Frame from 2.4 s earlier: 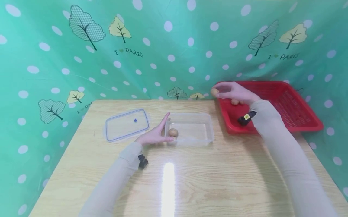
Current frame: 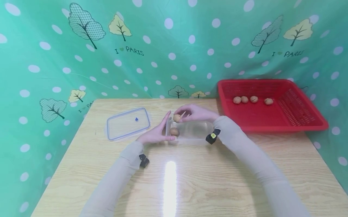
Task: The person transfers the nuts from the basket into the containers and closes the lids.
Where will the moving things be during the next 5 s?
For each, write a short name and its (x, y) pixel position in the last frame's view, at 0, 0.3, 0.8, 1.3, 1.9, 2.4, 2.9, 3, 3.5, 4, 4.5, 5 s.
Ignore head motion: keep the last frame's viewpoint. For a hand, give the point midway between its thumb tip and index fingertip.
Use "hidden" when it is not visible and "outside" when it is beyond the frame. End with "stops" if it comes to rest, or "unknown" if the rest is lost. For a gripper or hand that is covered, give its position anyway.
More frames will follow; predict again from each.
right hand: (175, 119) (175, 122) (175, 124) (175, 125) (178, 123) (185, 121) (193, 113) (196, 111) (211, 100) (223, 96) (228, 93) (233, 93)

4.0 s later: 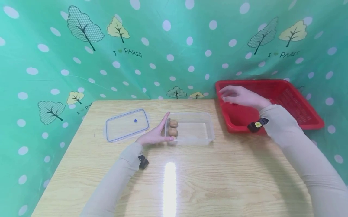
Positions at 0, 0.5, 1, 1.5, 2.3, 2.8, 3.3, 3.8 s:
brown walnut: (235, 100) (235, 100) (235, 100) (235, 100) (234, 101) (228, 105) (228, 105) (228, 99)
right hand: (220, 97) (225, 93) (230, 93) (232, 95) (234, 97) (229, 105) (227, 106) (229, 98)

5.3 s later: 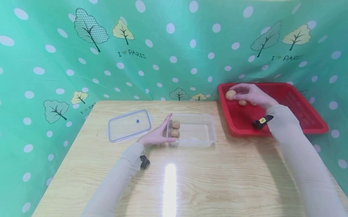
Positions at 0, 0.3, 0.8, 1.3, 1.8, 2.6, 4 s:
brown walnut: (231, 95) (223, 97) (214, 103) (206, 109) (195, 117) (186, 131) (184, 139)
right hand: (231, 93) (223, 96) (213, 102) (205, 108) (194, 117) (184, 132) (186, 134)

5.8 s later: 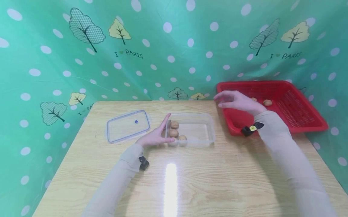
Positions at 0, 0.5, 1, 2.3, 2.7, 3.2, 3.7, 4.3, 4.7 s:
brown walnut: (241, 101) (241, 101) (241, 101) (241, 102) (232, 105) (230, 108) (229, 104) (232, 97) (233, 95)
right hand: (216, 103) (229, 99) (234, 98) (241, 99) (235, 107) (231, 108) (230, 104) (233, 98) (235, 96)

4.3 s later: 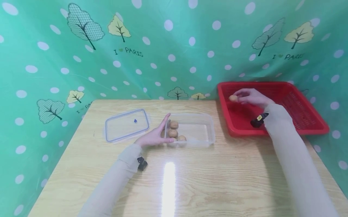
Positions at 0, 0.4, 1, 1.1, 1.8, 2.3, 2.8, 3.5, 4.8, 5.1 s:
brown walnut: (233, 98) (235, 96) (232, 97) (231, 96) (225, 99) (218, 102) (211, 107) (194, 122) (182, 133) (182, 133)
right hand: (234, 98) (237, 96) (233, 97) (232, 97) (225, 99) (219, 102) (211, 106) (194, 121) (181, 133) (183, 130)

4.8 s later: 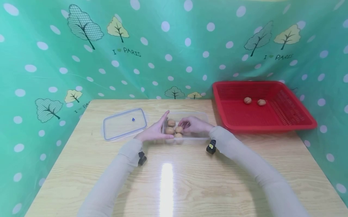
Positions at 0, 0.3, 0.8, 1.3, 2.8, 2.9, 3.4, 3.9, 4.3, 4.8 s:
right hand: (179, 130) (180, 127) (188, 122) (198, 118) (228, 93) (230, 92) (236, 93) (244, 96) (246, 98) (244, 101)

